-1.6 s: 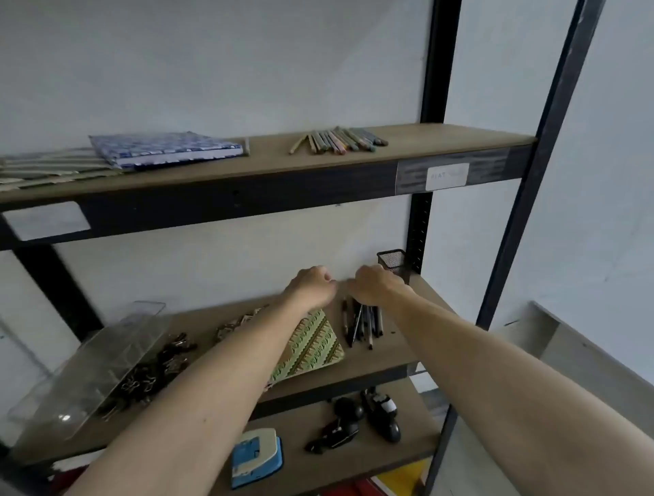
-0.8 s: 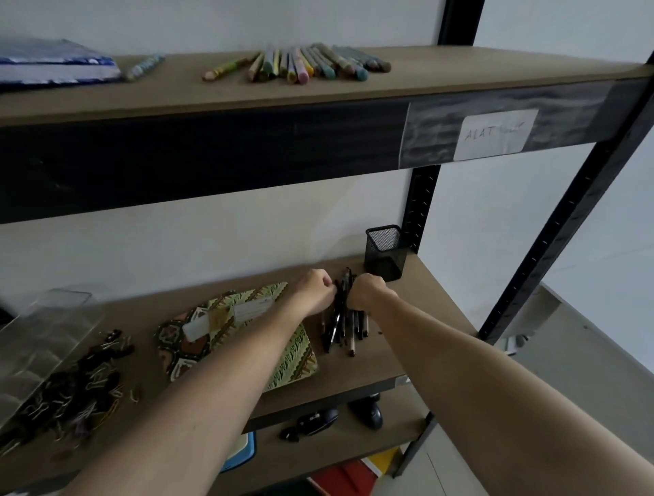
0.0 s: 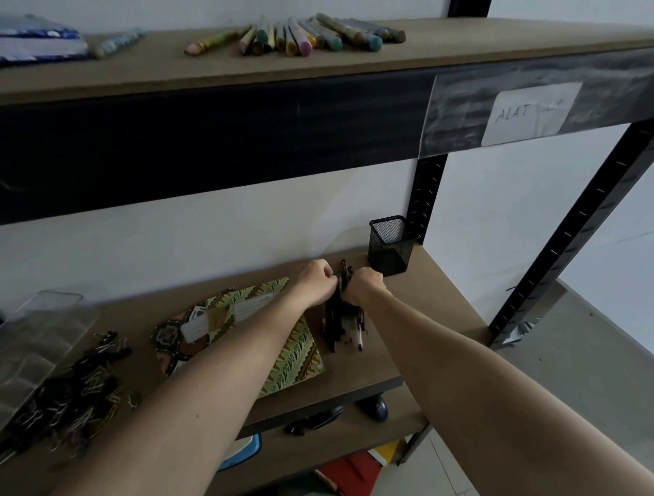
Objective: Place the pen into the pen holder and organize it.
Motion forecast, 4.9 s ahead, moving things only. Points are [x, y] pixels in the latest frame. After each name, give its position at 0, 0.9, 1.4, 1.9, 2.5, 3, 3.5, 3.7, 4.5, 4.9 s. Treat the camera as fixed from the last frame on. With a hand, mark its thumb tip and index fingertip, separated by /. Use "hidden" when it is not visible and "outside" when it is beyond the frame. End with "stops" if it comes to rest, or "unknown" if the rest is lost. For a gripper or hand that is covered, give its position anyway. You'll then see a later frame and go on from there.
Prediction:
bunch of clear and black pens: [353, 317] [358, 300] [351, 263] [348, 238] [358, 253] [380, 197] [403, 184] [393, 194] [387, 235] [387, 235]
left hand: [333, 275]/[331, 277] [328, 268]/[328, 269] [322, 255]/[321, 263] [333, 212]/[345, 217] [345, 230]/[358, 240] [356, 251]/[354, 243] [398, 255]/[372, 222] [385, 257]/[369, 225] [388, 257]/[364, 223] [357, 255]/[331, 230]
right hand: [354, 295]/[360, 289] [355, 286]/[356, 281] [341, 272]/[346, 268] [335, 241]/[331, 238] [343, 257]/[342, 264] [360, 199]/[361, 215] [382, 168]/[395, 192] [376, 188]/[382, 210] [370, 200]/[373, 192] [359, 190]/[354, 183]

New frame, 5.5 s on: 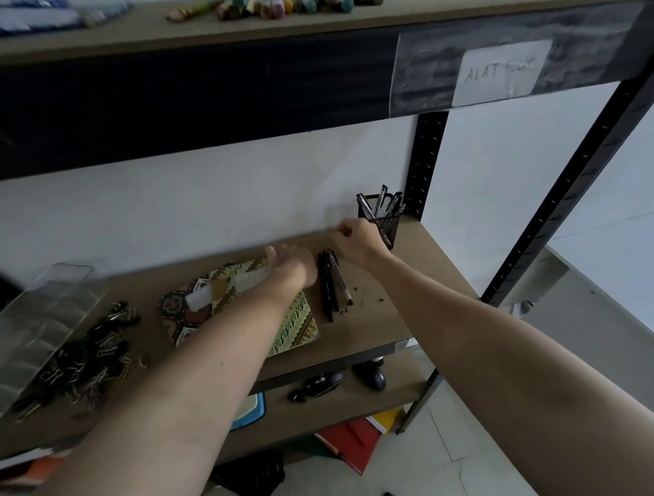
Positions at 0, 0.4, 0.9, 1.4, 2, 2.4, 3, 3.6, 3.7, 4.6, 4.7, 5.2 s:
bunch of black pens: [332, 283] [332, 283] [332, 283] [338, 294] [331, 259] [321, 223] [315, 220] [324, 220] [325, 218] [368, 151] [373, 152] [372, 182]
left hand: [298, 268]/[297, 266] [305, 263]/[311, 257] [317, 253]/[312, 246] [338, 265]/[318, 252] [334, 262]/[319, 246] [321, 228]/[321, 226] [317, 217]/[319, 224] [328, 225]/[325, 226] [329, 224]/[326, 226] [369, 152]/[366, 158] [373, 157]/[370, 162] [372, 190]/[364, 192]
right hand: [340, 235]/[334, 241] [349, 255]/[346, 263] [343, 256]/[350, 264] [347, 260]/[350, 270] [343, 257]/[350, 267] [350, 260]/[349, 269] [339, 265]/[334, 267] [341, 270]/[338, 266] [348, 265]/[342, 264] [358, 236]/[381, 215] stops

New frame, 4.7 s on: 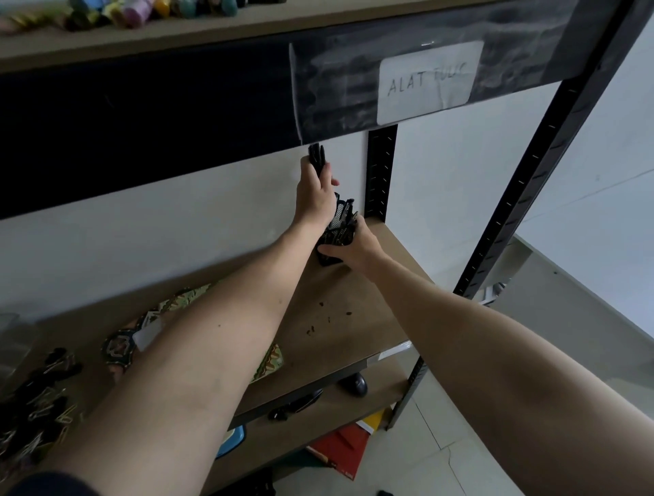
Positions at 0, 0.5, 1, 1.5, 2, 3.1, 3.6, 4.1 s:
black mesh pen holder: [336, 238] [340, 235] [340, 233] [330, 230] [307, 221] hidden hidden outside
bunch of black pens: [318, 164] [324, 194] [330, 212] hidden hidden hidden hidden hidden
left hand: [325, 164]/[324, 168] [329, 197]/[322, 200] [338, 216]/[317, 195] [333, 245]/[323, 222] [305, 232]/[294, 205] unknown
right hand: [319, 247]/[342, 224] [320, 249]/[342, 225] [322, 249]/[342, 226] [321, 252]/[325, 232] [302, 250]/[305, 220] unknown

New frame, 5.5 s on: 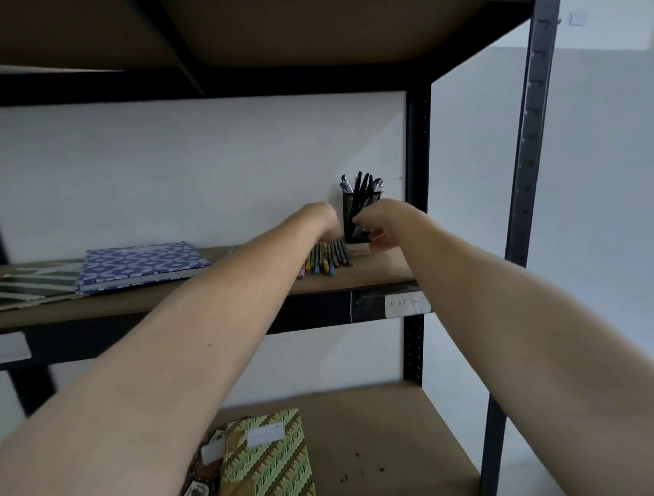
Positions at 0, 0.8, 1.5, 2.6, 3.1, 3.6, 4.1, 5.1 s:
bunch of colorful pencils: [327, 257] [345, 257] hidden [342, 200] [351, 201] [346, 205] [355, 229] [360, 232]
left hand: [330, 231]/[322, 225] [349, 245]/[340, 246] [340, 242]/[339, 252] [348, 210]/[350, 216] [357, 217]/[355, 196] [310, 209]/[310, 211] [330, 249]/[313, 238] [317, 238]/[316, 250]
right hand: [356, 222]/[365, 227] [369, 224]/[362, 228] [374, 219]/[364, 222] [377, 194]/[356, 223] [336, 179]/[328, 197] [331, 197]/[327, 213] [349, 235]/[342, 230] [352, 236]/[344, 231]

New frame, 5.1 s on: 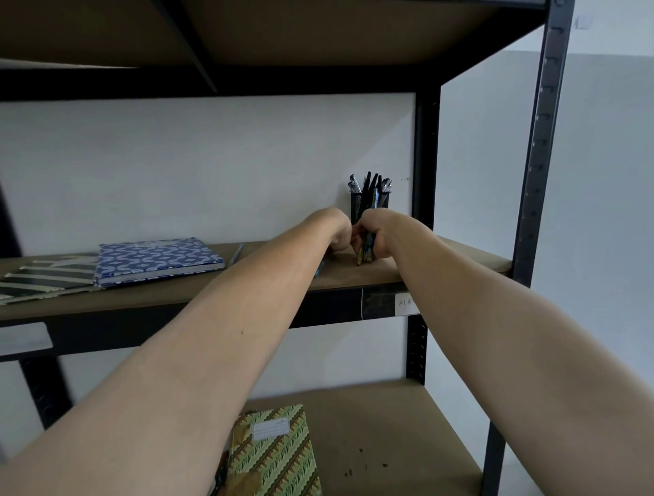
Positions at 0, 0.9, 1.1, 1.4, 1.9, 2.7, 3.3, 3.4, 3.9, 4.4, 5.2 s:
bunch of colorful pencils: [369, 231] [381, 222] [385, 218] [379, 205] [363, 191] [355, 224] [358, 224] [358, 223] [358, 220] [351, 210] [340, 197]
left hand: [328, 236]/[327, 248] [346, 169]/[356, 170] [350, 174]/[357, 172] [351, 207]/[354, 206] [353, 227]/[363, 218] [316, 251]/[312, 239] [314, 244]/[317, 250] [315, 242]/[319, 248] [335, 203]/[335, 202] [321, 192]/[332, 184] [328, 183]/[339, 174]
right hand: [361, 235]/[354, 230] [374, 225]/[367, 220] [378, 221]/[370, 215] [372, 163]/[354, 203] [348, 173]/[345, 196] [341, 224]/[341, 222] [346, 224]/[341, 222] [349, 223]/[340, 221] [336, 187]/[343, 210] [322, 206]/[330, 206] [326, 197]/[322, 204]

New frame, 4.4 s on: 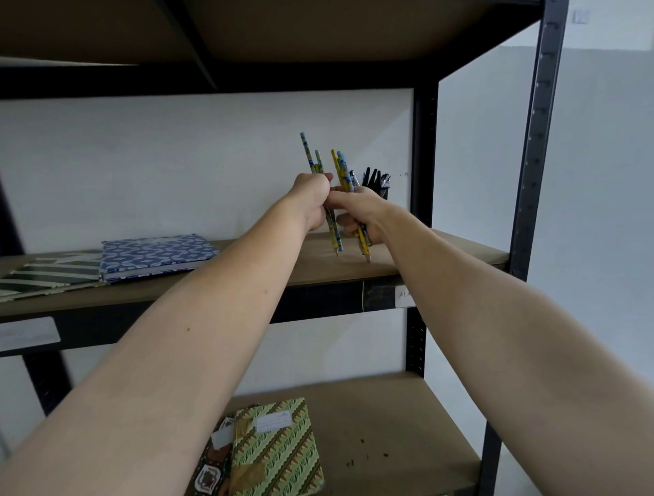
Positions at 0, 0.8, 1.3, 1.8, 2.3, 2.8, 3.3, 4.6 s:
bunch of colorful pencils: [350, 205] [340, 192] [340, 177] [335, 198] [336, 200] [336, 193] [371, 136] [358, 150]
left hand: [321, 188]/[332, 179] [328, 178]/[338, 169] [320, 137]/[351, 159] [339, 146]/[341, 166] [318, 126]/[322, 126] [304, 123]/[320, 138] [348, 188]/[332, 169] [364, 203]/[350, 177]
right hand: [322, 201]/[330, 201] [326, 192]/[322, 199] [322, 162]/[321, 178] [317, 197]/[316, 201] [312, 198]/[317, 203] [316, 184]/[320, 194] [354, 128]/[357, 138] [345, 147]/[342, 160]

